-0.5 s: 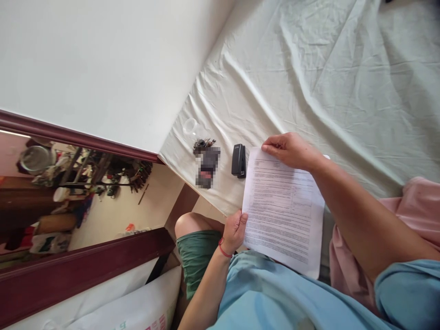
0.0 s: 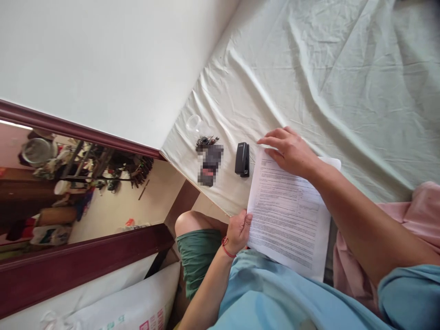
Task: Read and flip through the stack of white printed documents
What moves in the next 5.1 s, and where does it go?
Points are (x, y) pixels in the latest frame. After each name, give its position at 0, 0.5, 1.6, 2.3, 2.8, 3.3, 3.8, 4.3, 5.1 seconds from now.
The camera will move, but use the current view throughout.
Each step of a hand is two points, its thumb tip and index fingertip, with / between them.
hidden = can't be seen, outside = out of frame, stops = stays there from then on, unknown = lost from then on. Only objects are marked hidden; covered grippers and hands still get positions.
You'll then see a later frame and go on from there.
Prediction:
stack of white printed documents: (290, 209) (292, 210) (292, 212) (291, 211) (290, 213) (291, 216) stops
left hand: (251, 214)/(247, 226) (250, 214)/(251, 223) (252, 216)/(252, 224) (251, 214)/(250, 226) (247, 195)/(251, 189) (254, 191)/(261, 195) (256, 193)/(261, 199) (257, 193)/(262, 199) (254, 194)/(256, 205)
right hand: (268, 148)/(256, 146) (260, 159)/(256, 164) (272, 148)/(268, 155) (275, 148)/(272, 154) (266, 151)/(264, 158) (260, 157)/(253, 160) (261, 155)/(261, 162) (264, 158)/(266, 167) (264, 159)/(270, 168)

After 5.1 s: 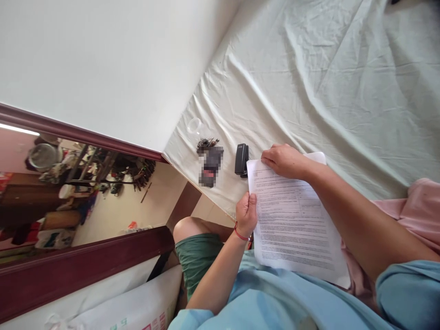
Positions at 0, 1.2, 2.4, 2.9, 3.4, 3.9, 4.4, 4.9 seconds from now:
black stapler: (241, 159) (241, 159) (241, 159) (241, 159) (241, 159) (241, 159) (242, 155) (254, 142)
left hand: (254, 194)/(256, 205) (256, 197)/(255, 208) (255, 196)/(255, 205) (255, 195)/(258, 203) (255, 195)/(258, 204) (232, 186)/(232, 188) (245, 162)/(243, 172) (256, 149)/(252, 156)
right hand: (263, 160)/(268, 168) (251, 163)/(253, 169) (248, 165)/(245, 168) (250, 164)/(252, 171) (261, 161)/(261, 167) (261, 162)/(263, 169) (265, 161)/(269, 169) (266, 161)/(269, 169)

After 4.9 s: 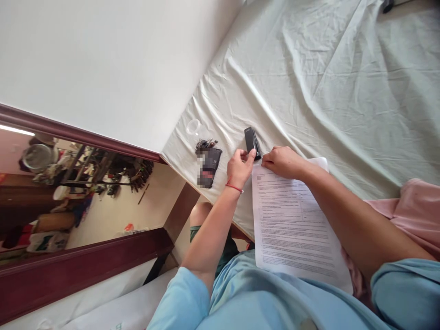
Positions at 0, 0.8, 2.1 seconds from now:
stack of white printed documents: (296, 221) (292, 220) (295, 196)
left hand: (254, 150)/(250, 157) (254, 164)/(252, 169) (251, 156)/(250, 159)
right hand: (264, 162)/(267, 170) (264, 161)/(265, 167) (297, 139)/(299, 130)

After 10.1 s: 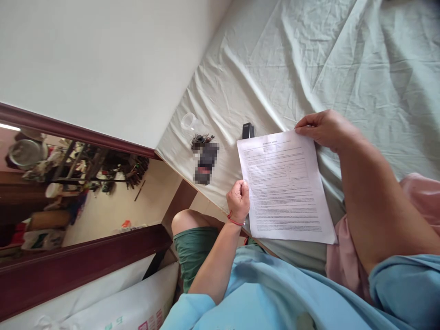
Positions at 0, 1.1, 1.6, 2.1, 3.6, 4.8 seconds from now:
right hand: (295, 132)/(296, 134) (291, 132)/(292, 135) (293, 130)/(290, 135) (294, 133)/(289, 137) (294, 132)/(288, 136) (289, 135)/(284, 138)

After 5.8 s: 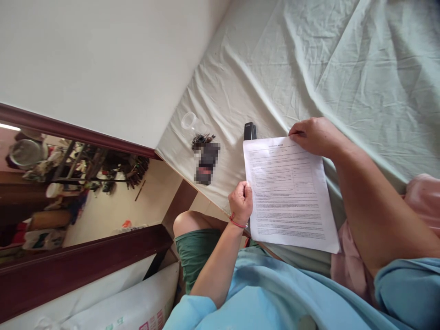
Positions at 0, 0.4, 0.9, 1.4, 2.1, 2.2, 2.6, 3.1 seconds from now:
stack of white printed documents: (287, 192) (287, 194) (288, 193) (288, 194) (287, 193) (288, 195) (285, 193) (280, 188)
left hand: (248, 184)/(251, 189) (248, 184)/(251, 188) (248, 184)/(251, 188) (248, 184)/(251, 189) (249, 183)/(251, 187) (250, 183)/(252, 187) (248, 184)/(251, 187) (244, 217)/(248, 230)
right hand: (295, 135)/(288, 141) (295, 136)/(289, 141) (295, 136)/(290, 141) (279, 138)/(287, 148) (272, 141)/(268, 141) (274, 141)/(271, 145) (275, 137)/(272, 144) (275, 132)/(271, 138)

